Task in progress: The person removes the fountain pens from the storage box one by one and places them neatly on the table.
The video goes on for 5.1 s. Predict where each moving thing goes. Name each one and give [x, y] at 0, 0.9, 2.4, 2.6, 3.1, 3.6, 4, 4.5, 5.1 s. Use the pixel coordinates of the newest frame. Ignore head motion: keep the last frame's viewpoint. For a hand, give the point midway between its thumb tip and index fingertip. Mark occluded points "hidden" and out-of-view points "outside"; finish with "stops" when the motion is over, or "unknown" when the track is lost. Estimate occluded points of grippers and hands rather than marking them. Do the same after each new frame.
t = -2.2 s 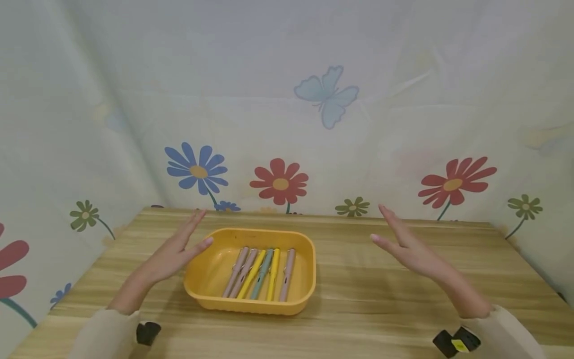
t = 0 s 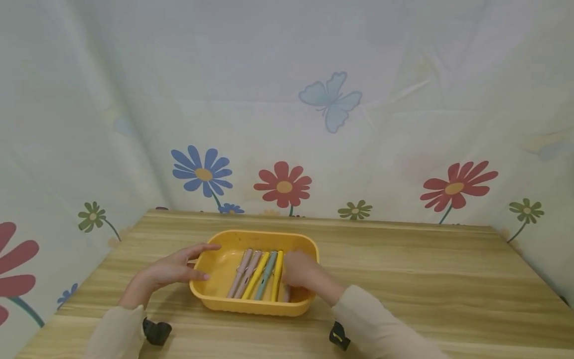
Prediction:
dusty pink fountain pen: [286, 289] [284, 279] [348, 266] [367, 275] [388, 294] [388, 296] [387, 298] stops
right hand: [284, 274] [274, 269] [331, 253] [349, 261] [366, 279] [368, 283] stops

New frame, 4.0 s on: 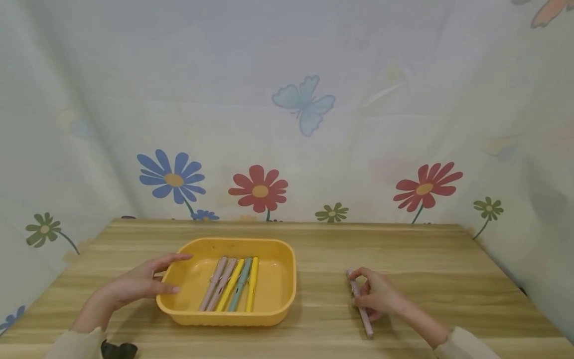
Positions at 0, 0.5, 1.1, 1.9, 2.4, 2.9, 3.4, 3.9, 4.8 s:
dusty pink fountain pen: [361, 302] [357, 304] [356, 303] [349, 300] stops
right hand: [343, 287] [343, 289] [343, 290] [329, 263] [290, 258] [250, 267] [246, 287] [249, 288] [247, 263]

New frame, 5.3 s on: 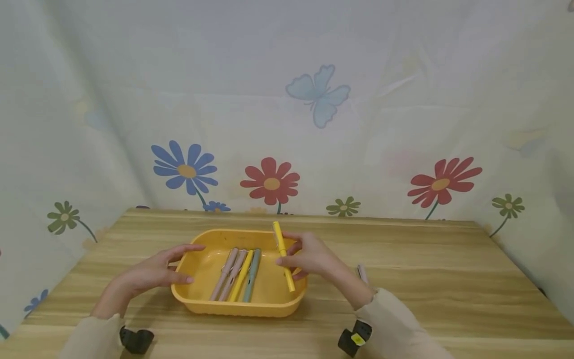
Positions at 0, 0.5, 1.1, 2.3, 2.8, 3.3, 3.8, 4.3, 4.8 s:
yellow fountain pen: [283, 257] [329, 256] [374, 274] [385, 297] [384, 297] [376, 295] stops
right hand: [273, 246] [316, 244] [359, 260] [367, 284] [367, 285] [372, 281] [364, 266] [335, 252] [297, 248]

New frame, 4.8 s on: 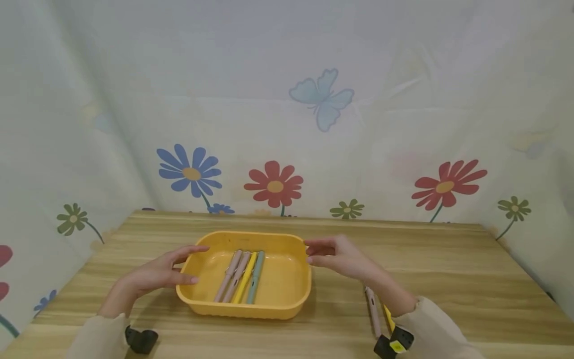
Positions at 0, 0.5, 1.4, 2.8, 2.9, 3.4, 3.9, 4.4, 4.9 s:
teal fountain pen: [256, 277] [256, 277] [255, 278] [267, 275] [268, 273] [301, 255] [352, 254] [382, 269] [394, 285]
right hand: [300, 250] [264, 256] [252, 275] [259, 273] [259, 264] [288, 243] [338, 240] [367, 257] [380, 273]

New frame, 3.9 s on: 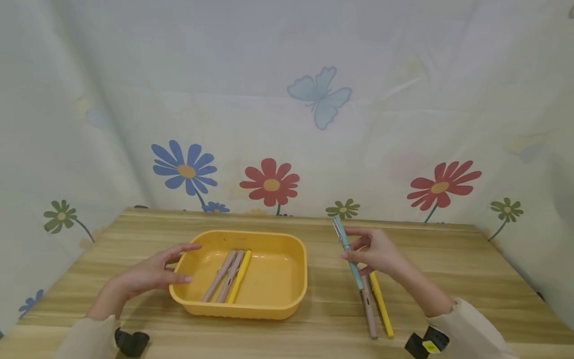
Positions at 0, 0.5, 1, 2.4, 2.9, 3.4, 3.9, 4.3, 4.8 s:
teal fountain pen: [349, 253] [379, 268] [393, 284] [399, 302] [399, 303] [392, 299] stops
right hand: [335, 239] [364, 257] [376, 273] [379, 288] [380, 288] [383, 282] [365, 254] [330, 242] [288, 240]

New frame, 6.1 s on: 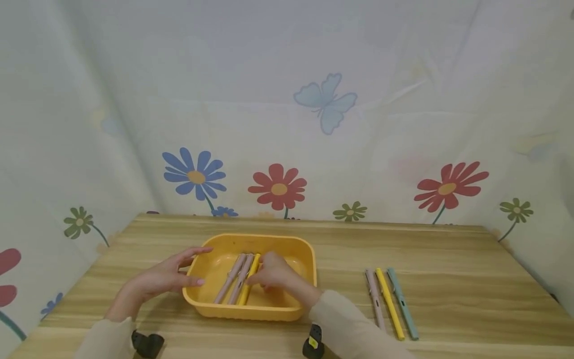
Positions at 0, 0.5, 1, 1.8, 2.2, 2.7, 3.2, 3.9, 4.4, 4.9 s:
yellow fountain pen: [249, 279] [248, 281] [260, 277] [276, 260] [300, 253] [343, 249] [376, 259] [412, 279] [415, 291] [418, 300]
right hand: [247, 274] [243, 286] [255, 280] [267, 252] [289, 244] [332, 238] [363, 248] [398, 269] [401, 281] [402, 288]

